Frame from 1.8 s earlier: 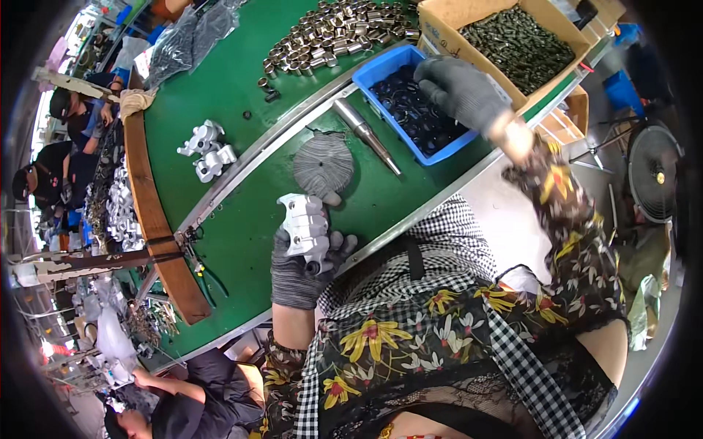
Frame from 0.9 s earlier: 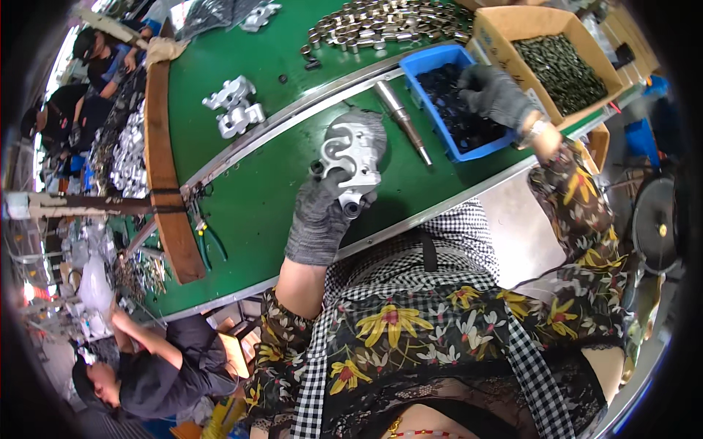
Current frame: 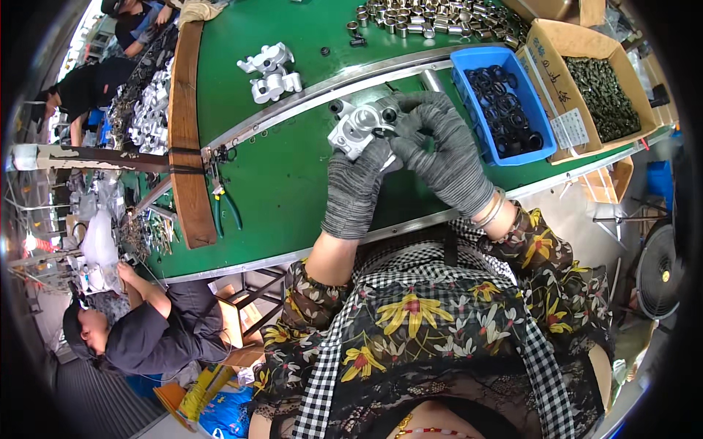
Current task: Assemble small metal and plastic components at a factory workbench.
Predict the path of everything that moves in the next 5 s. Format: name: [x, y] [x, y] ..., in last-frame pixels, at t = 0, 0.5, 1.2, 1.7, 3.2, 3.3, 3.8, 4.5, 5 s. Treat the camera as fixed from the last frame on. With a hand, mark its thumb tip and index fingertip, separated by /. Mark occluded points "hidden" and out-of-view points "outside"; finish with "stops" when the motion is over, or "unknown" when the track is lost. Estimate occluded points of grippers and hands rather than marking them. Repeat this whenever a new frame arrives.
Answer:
silver caliper casting: [362, 130] [356, 123] [373, 122] [370, 114] [380, 167] [376, 168] [388, 157] [365, 132] [363, 136]
black rubber seal rings: [392, 130] [400, 132] [411, 136] [422, 128] hidden hidden hidden hidden hidden
black rubber seal rings: hidden hidden hidden hidden hidden hidden [517, 109] [376, 143] [374, 148]
left hand: [379, 142]/[379, 129] [372, 135]/[364, 118] [377, 122]/[369, 106] [380, 132]/[351, 113] [367, 150]/[382, 150] [364, 152]/[378, 152] [378, 154]/[384, 134] [372, 151]/[362, 134] [369, 145]/[359, 138]
right hand: [399, 143]/[407, 132] [394, 158]/[401, 142] [392, 135]/[406, 121] [400, 141]/[404, 101] [516, 148]/[517, 143] [512, 143]/[513, 139] [519, 116]/[513, 107] [391, 159]/[393, 139] [385, 164]/[383, 139]

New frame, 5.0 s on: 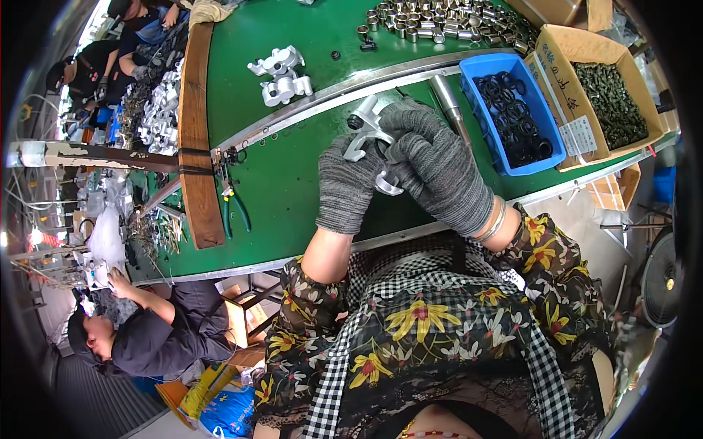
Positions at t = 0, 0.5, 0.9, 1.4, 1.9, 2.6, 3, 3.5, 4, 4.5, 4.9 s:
silver caliper casting: [372, 137] [377, 137] [376, 132] [379, 131] [394, 142] [401, 162] [388, 132] [408, 142] [394, 128] stops
black rubber seal rings: [383, 149] [415, 143] [416, 142] [418, 142] hidden hidden hidden hidden hidden hidden hidden
pair of steel pistons: hidden hidden hidden hidden hidden hidden hidden hidden [425, 102] [401, 130] [408, 137]
left hand: [379, 146]/[369, 138] [387, 146]/[371, 126] [382, 134]/[372, 115] [393, 148]/[375, 121] [409, 163]/[384, 133] [425, 176]/[379, 137] [420, 167]/[374, 120] [433, 163]/[390, 129] [416, 171]/[391, 113] [419, 161]/[395, 115] [411, 159]/[385, 116]
right hand: [394, 164]/[392, 140] [389, 156]/[404, 134] [401, 151]/[401, 126] [395, 149]/[403, 124] [421, 141]/[407, 110] [407, 158]/[394, 126] [393, 94]/[385, 96] [380, 8]/[383, 7] [433, 116]/[418, 108] [433, 135]/[406, 130] [429, 144]/[415, 139]

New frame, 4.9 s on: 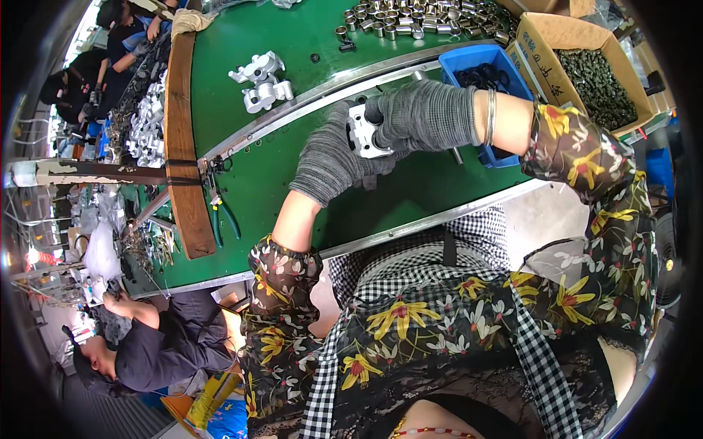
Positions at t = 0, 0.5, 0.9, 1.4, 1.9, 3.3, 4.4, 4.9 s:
silver caliper casting: [365, 132] [370, 128] [360, 114] [352, 129] [367, 136] [364, 123] [360, 134] [351, 143]
tapered steel punch: [456, 155] [456, 155] [420, 130] [332, 82] hidden hidden [418, 86] [418, 86]
pair of steel pistons: [379, 137] [376, 127] [367, 109] [361, 128] hidden hidden hidden hidden
left hand: [385, 158]/[357, 119] [346, 105]/[368, 108] [391, 139]/[357, 118] [372, 136]/[346, 125] [396, 161]/[361, 129] [387, 136]/[355, 117] [372, 156]/[359, 134] [371, 162]/[341, 137]
right hand: [401, 142]/[387, 138] [395, 98]/[380, 93] [407, 78]/[411, 74] outside/[322, 35] [328, 85]/[323, 94] [323, 53]/[327, 74] [544, 42]/[545, 40] [584, 97]/[580, 92]

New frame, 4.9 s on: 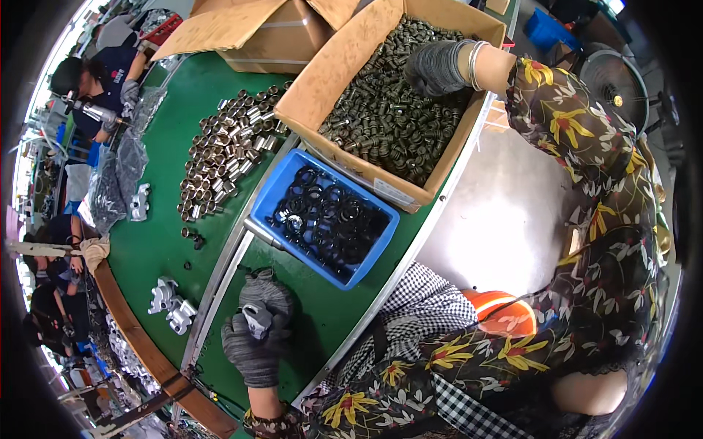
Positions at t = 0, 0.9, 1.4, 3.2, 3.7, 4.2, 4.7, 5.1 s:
silver caliper casting: [257, 319] [231, 359] [225, 376] [130, 311] [133, 312] [137, 314] stops
silver caliper casting: [164, 294] [164, 294] [164, 294] [164, 294] [164, 294] [127, 317] [289, 332] [261, 339]
small dark metal screw: hidden [236, 346] [221, 355] hidden hidden hidden hidden hidden
left hand: [281, 321]/[247, 320] [204, 368]/[216, 334] [228, 380]/[216, 367] [116, 311]/[116, 308] [135, 290]/[120, 283] [111, 308]/[124, 292] [250, 347]/[278, 325] [235, 347]/[246, 311]
right hand: [433, 90]/[427, 87] [247, 347]/[231, 338] [232, 360]/[222, 353] [316, 309]/[328, 306] [339, 322]/[350, 320] [326, 328]/[336, 323] [275, 347]/[260, 322] [267, 337]/[263, 317]

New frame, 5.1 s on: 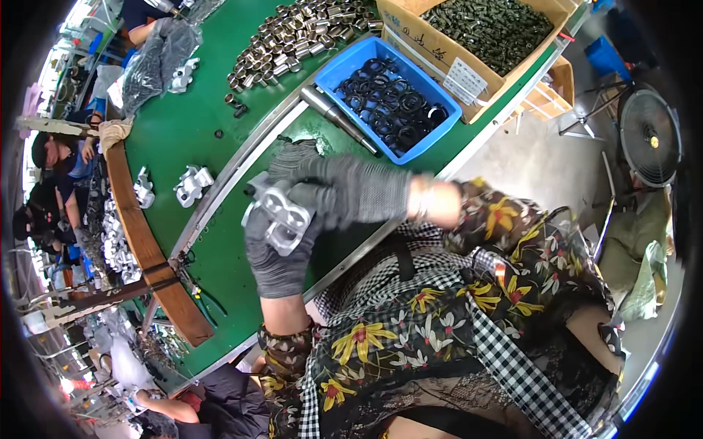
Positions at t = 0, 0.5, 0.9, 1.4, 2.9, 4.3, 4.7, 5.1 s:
silver caliper casting: [279, 215] [280, 219] [281, 221] [279, 221] [252, 192] [261, 197] [266, 193] [269, 197]
black rubber seal rings: hidden hidden hidden [406, 116] [254, 203] hidden hidden hidden
left hand: [248, 210]/[271, 179] [258, 209]/[274, 184] [262, 211]/[275, 186] [260, 211]/[271, 187] [266, 190]/[265, 185] [263, 194]/[254, 178] [275, 199]/[254, 177] [284, 200]/[239, 175]
right hand: [294, 202]/[292, 185] [427, 102]/[411, 103] [425, 112]/[412, 104] [414, 112]/[410, 105] [271, 211]/[263, 198] [268, 210]/[255, 190] [277, 207]/[266, 176] [284, 201]/[281, 182]

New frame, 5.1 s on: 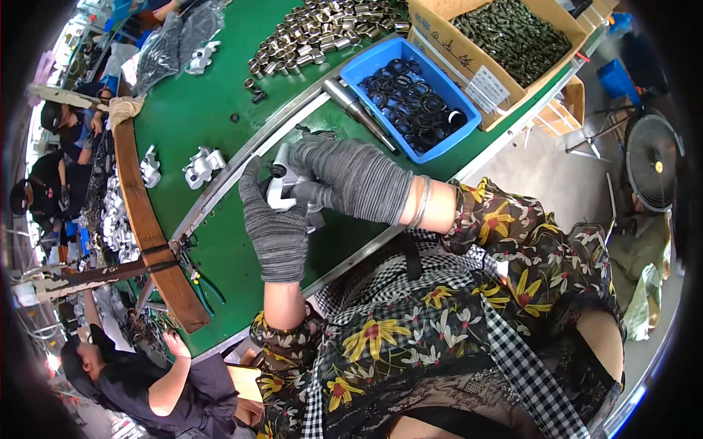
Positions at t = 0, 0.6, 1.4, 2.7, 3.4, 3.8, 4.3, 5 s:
silver caliper casting: [289, 182] [313, 213] [277, 182] [249, 163] [252, 166] [257, 167] [303, 187] [291, 181]
left hand: [303, 187]/[258, 159] [347, 240]/[294, 170] [272, 176]/[282, 152] [273, 166]/[263, 154] [276, 164]/[261, 145] [281, 172]/[268, 162] [338, 201]/[275, 183] [322, 195]/[262, 172]
right hand: [305, 187]/[304, 168] [321, 193]/[302, 163] [420, 126]/[422, 114] [287, 188]/[280, 163] [285, 171]/[287, 153] [291, 170]/[295, 142] [311, 186]/[298, 159] [294, 77]/[293, 71]

